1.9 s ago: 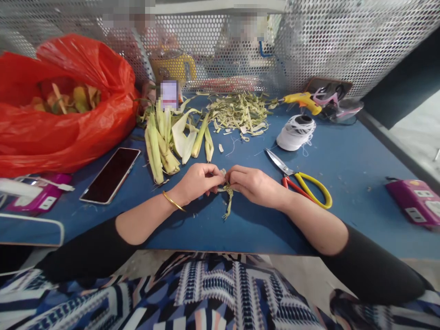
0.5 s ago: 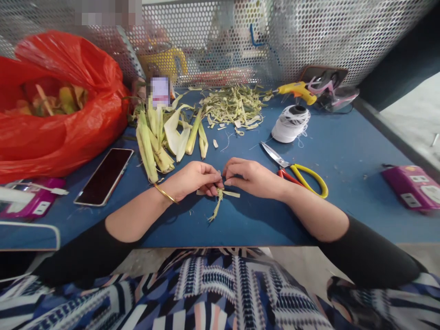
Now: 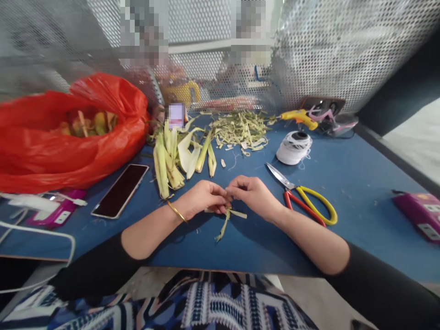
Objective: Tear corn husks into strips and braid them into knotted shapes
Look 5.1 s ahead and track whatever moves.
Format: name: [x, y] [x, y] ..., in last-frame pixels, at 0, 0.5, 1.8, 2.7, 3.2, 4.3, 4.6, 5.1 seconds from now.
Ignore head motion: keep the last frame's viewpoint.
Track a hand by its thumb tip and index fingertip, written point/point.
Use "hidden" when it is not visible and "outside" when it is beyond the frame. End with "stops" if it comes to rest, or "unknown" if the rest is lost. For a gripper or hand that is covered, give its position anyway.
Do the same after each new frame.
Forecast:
braided corn husk piece: [227, 215] [227, 208] [227, 208] [225, 209] [222, 207] [225, 203] [227, 199] [226, 197]
left hand: [232, 203]/[231, 202] [230, 197]/[229, 200] [232, 194]/[225, 193] [232, 196]/[224, 192] [227, 196]/[223, 194] [226, 187]/[225, 192] [225, 186]/[224, 192] [221, 184]/[222, 191]
right hand: [226, 187]/[230, 196] [235, 184]/[233, 183] [233, 193]/[229, 186] [229, 202]/[226, 195] [229, 201]/[223, 197] [228, 192]/[226, 192] [231, 189]/[232, 190] [233, 187]/[234, 189]

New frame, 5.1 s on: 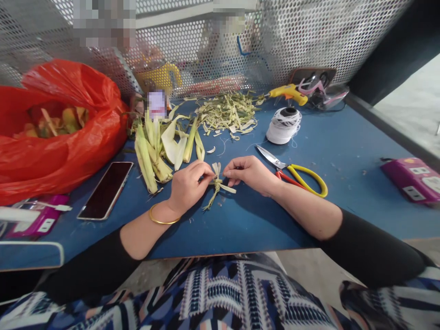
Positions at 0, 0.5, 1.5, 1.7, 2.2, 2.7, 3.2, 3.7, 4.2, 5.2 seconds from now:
braided corn husk piece: [217, 185] [219, 186] [219, 187] [218, 187] [218, 189] [215, 189] [231, 162] [223, 169] [219, 173] [205, 164]
left hand: [210, 173]/[212, 180] [212, 174]/[213, 181] [220, 171]/[211, 174] [220, 173]/[211, 176] [218, 175]/[211, 178] [216, 168]/[212, 170] [226, 153]/[222, 164] [229, 160]/[227, 168] [228, 170]/[220, 177] [213, 161]/[204, 167]
right hand: [223, 174]/[225, 176] [219, 170]/[222, 172] [220, 171]/[226, 173] [220, 172]/[226, 175] [221, 173]/[225, 177] [214, 180]/[213, 176] [234, 152]/[236, 154] [227, 158]/[230, 161] [229, 155]/[232, 159] [299, 184]/[290, 165]

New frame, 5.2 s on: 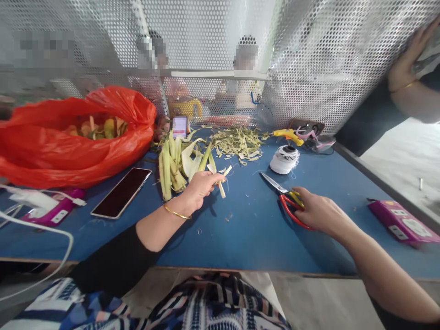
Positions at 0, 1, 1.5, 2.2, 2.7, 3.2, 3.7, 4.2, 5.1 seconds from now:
braided corn husk piece: [220, 180] [219, 178] [221, 181] [224, 180] [228, 178] [227, 182] [228, 185] [226, 174] [222, 170]
red and yellow scissors: [287, 195] [255, 211] [251, 207] [260, 202] [259, 175] [260, 188] [261, 189] [263, 175] [260, 186]
left hand: [226, 178]/[218, 182] [224, 176]/[216, 181] [228, 180]/[225, 184] [233, 175]/[228, 181] [233, 175]/[234, 181] [232, 178]/[232, 185] [232, 180]/[234, 187] [228, 169]/[228, 175] [226, 167]/[219, 166]
right hand: [298, 211]/[289, 193] [267, 207]/[245, 219] [241, 211]/[242, 213] [248, 203]/[250, 204] [256, 181]/[249, 176] [259, 198]/[247, 192] [260, 197]/[246, 194] [268, 182]/[250, 175] [252, 197]/[247, 187]

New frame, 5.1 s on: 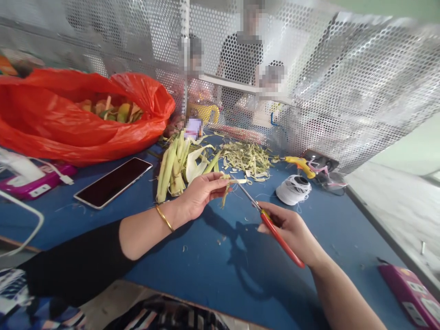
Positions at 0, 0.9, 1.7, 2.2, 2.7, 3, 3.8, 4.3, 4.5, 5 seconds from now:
braided corn husk piece: [227, 185] [223, 184] [246, 193] [236, 188] [237, 190] [237, 196] [241, 195] [235, 185] [234, 182] [224, 176]
red and yellow scissors: [263, 214] [262, 209] [243, 219] [243, 219] [243, 219] [243, 219] [243, 219] [244, 218] [246, 211] [265, 195]
left hand: [232, 183]/[224, 180] [230, 178]/[224, 179] [253, 192]/[242, 192] [244, 180]/[235, 187] [251, 193]/[240, 195] [250, 191]/[243, 186] [248, 196]/[242, 195] [239, 181]/[234, 181] [238, 179]/[235, 179] [233, 175]/[225, 169]
right hand: [253, 225]/[248, 210] [255, 214]/[255, 207] [241, 194]/[238, 210] [238, 191]/[237, 204] [236, 198]/[234, 211] [248, 191]/[245, 203] [251, 190]/[250, 196] [252, 230]/[244, 213] [253, 225]/[244, 212] [253, 206]/[258, 188]

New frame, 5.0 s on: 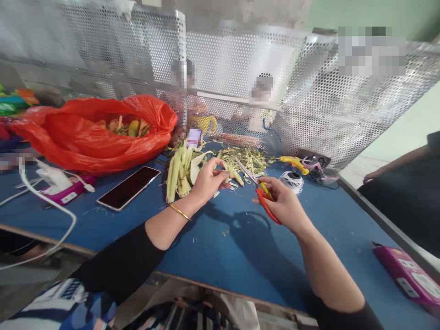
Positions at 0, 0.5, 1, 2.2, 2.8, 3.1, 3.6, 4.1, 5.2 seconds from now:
red and yellow scissors: [261, 188] [259, 191] [256, 192] [256, 195] [263, 188] [259, 190] [252, 193] [251, 191] [256, 190]
left hand: [231, 173]/[224, 168] [226, 174]/[223, 174] [224, 176]/[224, 175] [222, 177]/[224, 177] [226, 172]/[225, 167] stops
right hand: [250, 197]/[255, 184] [254, 198]/[254, 184] [254, 200]/[251, 186] [258, 202]/[253, 191] [253, 192]/[257, 180] [247, 195]/[252, 186] [242, 200]/[246, 190] [242, 199]/[245, 188] [249, 194]/[253, 194]

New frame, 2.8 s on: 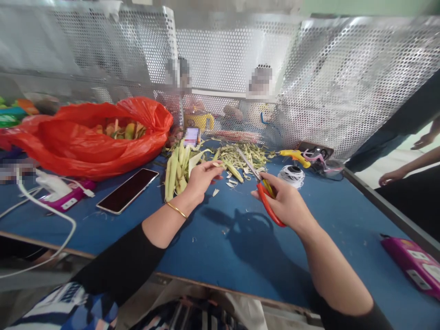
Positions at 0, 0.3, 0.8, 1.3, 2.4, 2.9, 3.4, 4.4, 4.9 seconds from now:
braided corn husk piece: [220, 166] [218, 173] [221, 176] [223, 176] [222, 178] [222, 186] [234, 211] hidden hidden
red and yellow scissors: [262, 183] [258, 186] [250, 189] [250, 188] [255, 187] [243, 205] [250, 218] [244, 206] [246, 201]
tapered pale green corn husk: [234, 171] [234, 171] [234, 171] [234, 171] [234, 171] [234, 171] [234, 171] [234, 171] [213, 149]
left hand: [224, 169]/[222, 164] [222, 168]/[218, 167] [222, 168]/[220, 164] [222, 168]/[221, 165] [221, 169]/[223, 166] [226, 174]/[223, 172] [247, 205]/[243, 201] [224, 174]/[230, 171] [236, 158]/[240, 158]
right hand: [251, 189]/[255, 176] [245, 192]/[251, 182] [241, 197]/[244, 187] [241, 196]/[244, 185] [248, 191]/[253, 191] [243, 199]/[242, 199] [236, 204]/[243, 208] [260, 221]/[245, 203] [258, 211]/[244, 200]

